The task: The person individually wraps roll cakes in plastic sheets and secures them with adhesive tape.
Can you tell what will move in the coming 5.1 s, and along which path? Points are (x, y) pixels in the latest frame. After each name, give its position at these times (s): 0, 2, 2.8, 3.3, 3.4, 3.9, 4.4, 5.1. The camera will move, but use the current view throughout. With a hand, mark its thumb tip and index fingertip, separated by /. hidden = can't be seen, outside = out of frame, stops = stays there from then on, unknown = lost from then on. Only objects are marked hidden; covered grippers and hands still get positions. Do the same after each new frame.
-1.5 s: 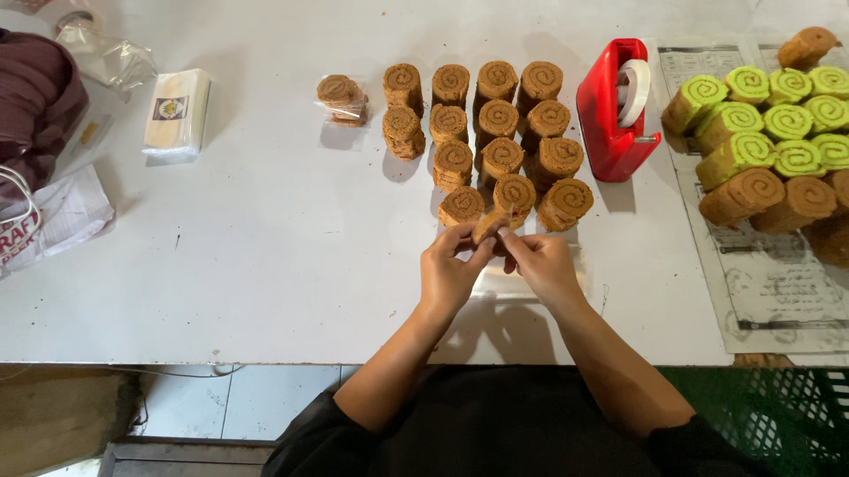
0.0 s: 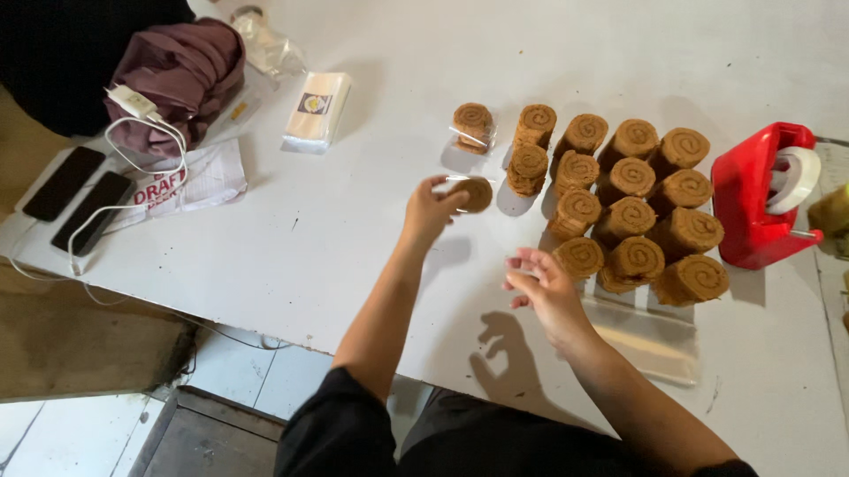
plastic-wrapped brown roll cake slice: (471, 195) (466, 168) stops
clear plastic sheet: hidden hidden hidden hidden hidden (612, 337) (614, 334) (598, 283)
right hand: (512, 274)/(522, 255) outside (625, 350)/(630, 345) (620, 360)/(627, 348) (626, 357)/(627, 351) (612, 365)/(625, 349) (622, 350)/(625, 348) (598, 296)/(594, 285)

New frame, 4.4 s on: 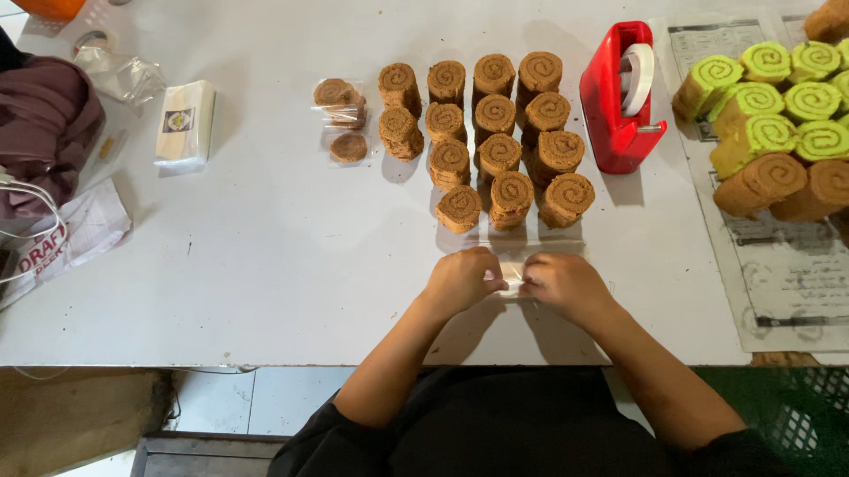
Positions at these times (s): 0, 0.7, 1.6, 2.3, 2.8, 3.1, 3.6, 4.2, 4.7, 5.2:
brown roll cake slice: (460, 204) (460, 204) (460, 204) (456, 207) (454, 207) (471, 226) (486, 245) stops
clear plastic sheet: (513, 273) (473, 231) (457, 243) (415, 264) (414, 262) (444, 250) (484, 256) stops
left hand: (501, 284)/(493, 280) (457, 223)/(460, 199) (434, 233)/(440, 230) (395, 243)/(410, 233) (392, 239)/(411, 230) (415, 221)/(449, 218) (452, 210)/(489, 216) (459, 217)/(483, 217) (476, 238)/(484, 218) (474, 235)/(484, 211)
right hand: (524, 285)/(528, 283) (476, 242)/(468, 233) (471, 213)/(465, 214) (459, 233)/(446, 187) (458, 229)/(445, 183) (470, 252)/(463, 192) (486, 269)/(479, 211) (482, 270)/(482, 209) (476, 270)/(483, 205) (500, 227)/(503, 215)

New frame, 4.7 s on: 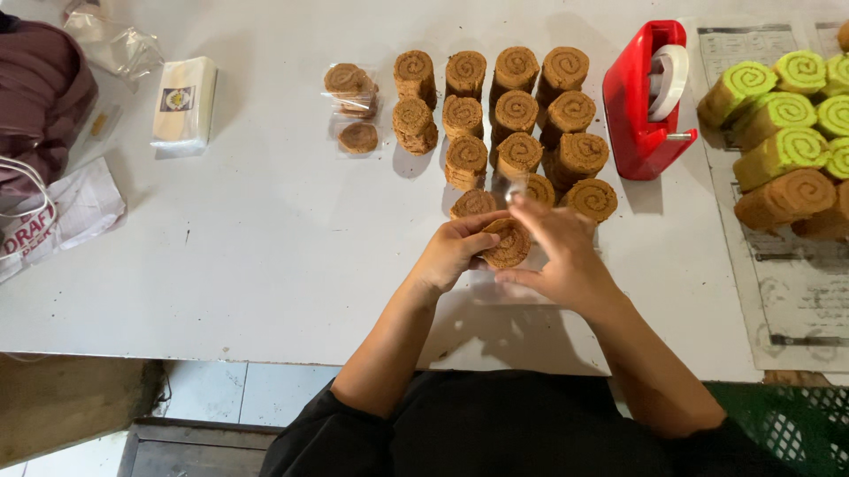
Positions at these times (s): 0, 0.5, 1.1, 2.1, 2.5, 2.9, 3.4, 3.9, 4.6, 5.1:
brown roll cake slice: (504, 244) (502, 243) (505, 243) (498, 244) (494, 234) (493, 229) (491, 221) (497, 234) (498, 228) (499, 226)
clear plastic sheet: (504, 254) (503, 255) (506, 262) (503, 252) (502, 238) stops
left hand: (493, 239)/(501, 218) (493, 237)/(504, 212) (494, 237)/(506, 206) (460, 202)/(502, 211) (490, 231)/(490, 209) (489, 229)/(485, 200) (488, 228)/(482, 199) (494, 238)/(484, 200) (496, 234)/(484, 205) (503, 237)/(488, 203)
right hand: (496, 275)/(509, 209) (521, 230)/(523, 217) (526, 228)/(525, 207) (524, 237)/(511, 232) (540, 243)/(524, 216) (525, 245)/(522, 244) (508, 243)/(516, 232) (525, 230)/(520, 225) (511, 267)/(526, 194) (505, 254)/(529, 196)

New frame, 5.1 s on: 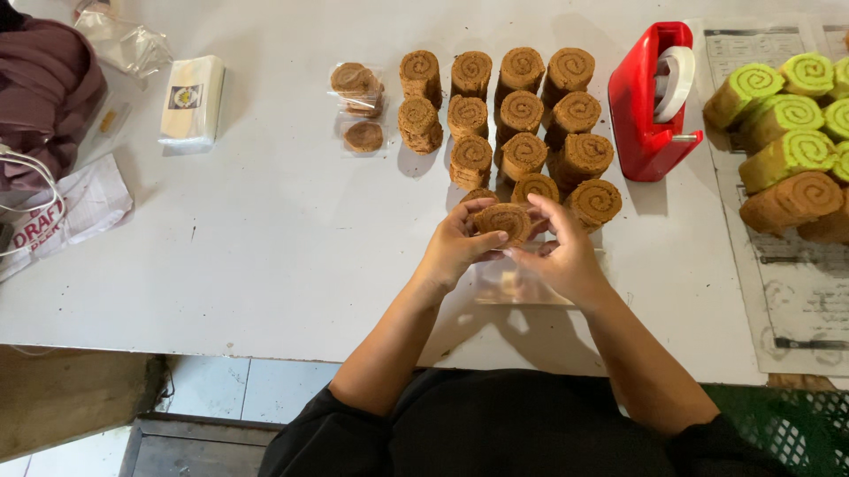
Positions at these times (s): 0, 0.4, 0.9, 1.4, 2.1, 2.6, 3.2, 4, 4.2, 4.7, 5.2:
brown roll cake slice: (503, 224) (503, 226) (516, 220) (522, 216) (512, 215) (498, 224) (499, 222) (500, 221) (505, 216) (511, 211) (515, 214)
clear plastic sheet: (505, 229) (504, 230) (510, 226) (514, 224) (505, 217) (494, 223) (499, 223) (500, 221) (505, 218) (514, 212) (517, 214)
left hand: (507, 235)/(492, 201) (507, 235)/(492, 197) (494, 230)/(488, 193) (504, 261)/(510, 245) (505, 234)/(488, 219) (491, 231)/(469, 198) (500, 228)/(480, 186) (503, 220)/(482, 185) (501, 214)/(487, 188) (506, 212)/(504, 210) (508, 212)/(506, 212)
right hand: (509, 252)/(533, 195) (525, 245)/(524, 198) (522, 231)/(527, 219) (528, 227)/(534, 216) (520, 233)/(527, 217) (520, 236)/(527, 224) (518, 235)/(519, 221) (518, 233)/(523, 221) (519, 225)/(524, 218) (576, 194)/(579, 188) (670, 119)/(669, 131)

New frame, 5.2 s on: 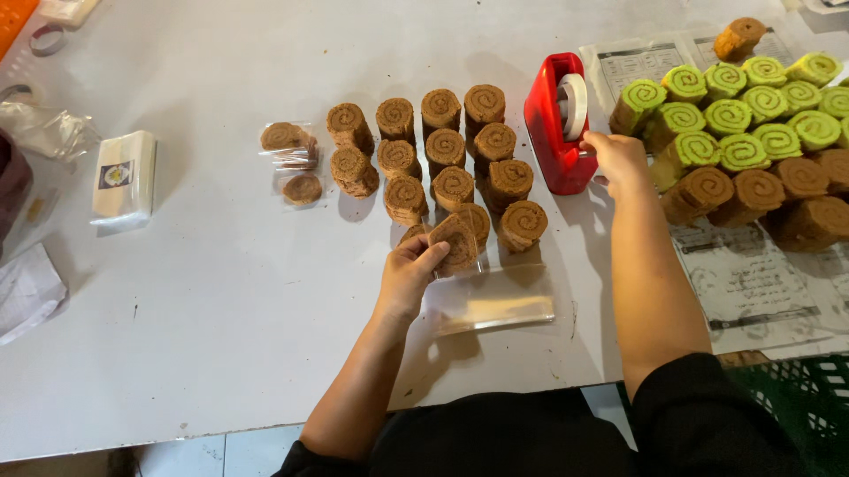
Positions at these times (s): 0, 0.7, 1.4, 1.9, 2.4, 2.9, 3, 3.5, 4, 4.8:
brown roll cake slice: (452, 245) (476, 236) (490, 233) (479, 239) (454, 233) (432, 238) (435, 236) (444, 235) (435, 233) (454, 235)
clear plastic sheet: (455, 245) (478, 236) (491, 233) (480, 239) (454, 232) (432, 238) (436, 237) (444, 236) (437, 235) (454, 238)
piece of clear adhesive tape: hidden hidden (596, 168) (594, 177) (478, 243) (446, 247) (447, 245) (452, 237) hidden hidden
left hand: (445, 245)/(444, 244) (471, 238)/(469, 236) (483, 234)/(482, 233) (473, 240)/(471, 240) (452, 240)/(444, 235) (435, 249)/(428, 244) (438, 250)/(428, 242) (446, 256)/(434, 244) (432, 245)/(422, 237) (447, 243)/(440, 234)
right hand: (581, 136)/(584, 146) (599, 150)/(602, 152) (589, 171)/(588, 181) (595, 183)/(595, 185) (483, 241)/(483, 242) (447, 246)/(449, 248) (448, 246)/(450, 250) (450, 237)/(451, 254) (453, 267)/(461, 275) (468, 247)/(468, 237)

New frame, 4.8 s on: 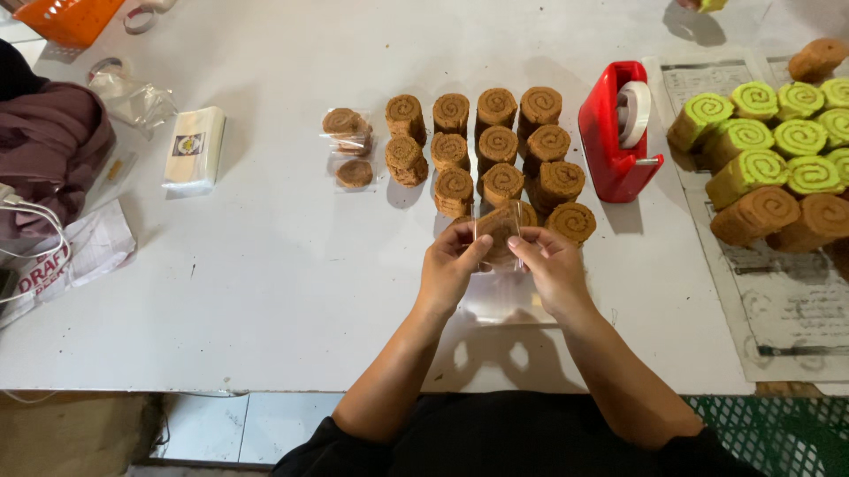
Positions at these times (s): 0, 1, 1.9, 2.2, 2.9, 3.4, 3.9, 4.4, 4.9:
brown roll cake slice: (497, 233) (349, 173) stops
brown roll cake slice: (463, 228) (463, 228) (463, 228) (463, 228) (463, 228) (461, 233) (462, 233) (464, 220) (484, 256)
clear plastic sheet: (497, 236) (349, 172) stops
clear plastic sheet: hidden hidden hidden (493, 295) (506, 283) (447, 282) (425, 278) (424, 278) (444, 268)
left hand: (492, 239)/(484, 230) (336, 182)/(336, 185) (351, 188)/(343, 189) (480, 305)/(479, 298) (495, 306)/(470, 250) (443, 288)/(446, 275) (434, 292)/(439, 278) (431, 290)/(438, 275) (462, 275)/(461, 252)
right hand: (511, 245)/(512, 236) (361, 209)/(359, 191) (378, 235)/(379, 216) (494, 296)/(496, 291) (539, 269)/(530, 260) (469, 241)/(462, 217) (454, 261)/(457, 217) (452, 250)/(458, 207) (459, 269)/(492, 231)

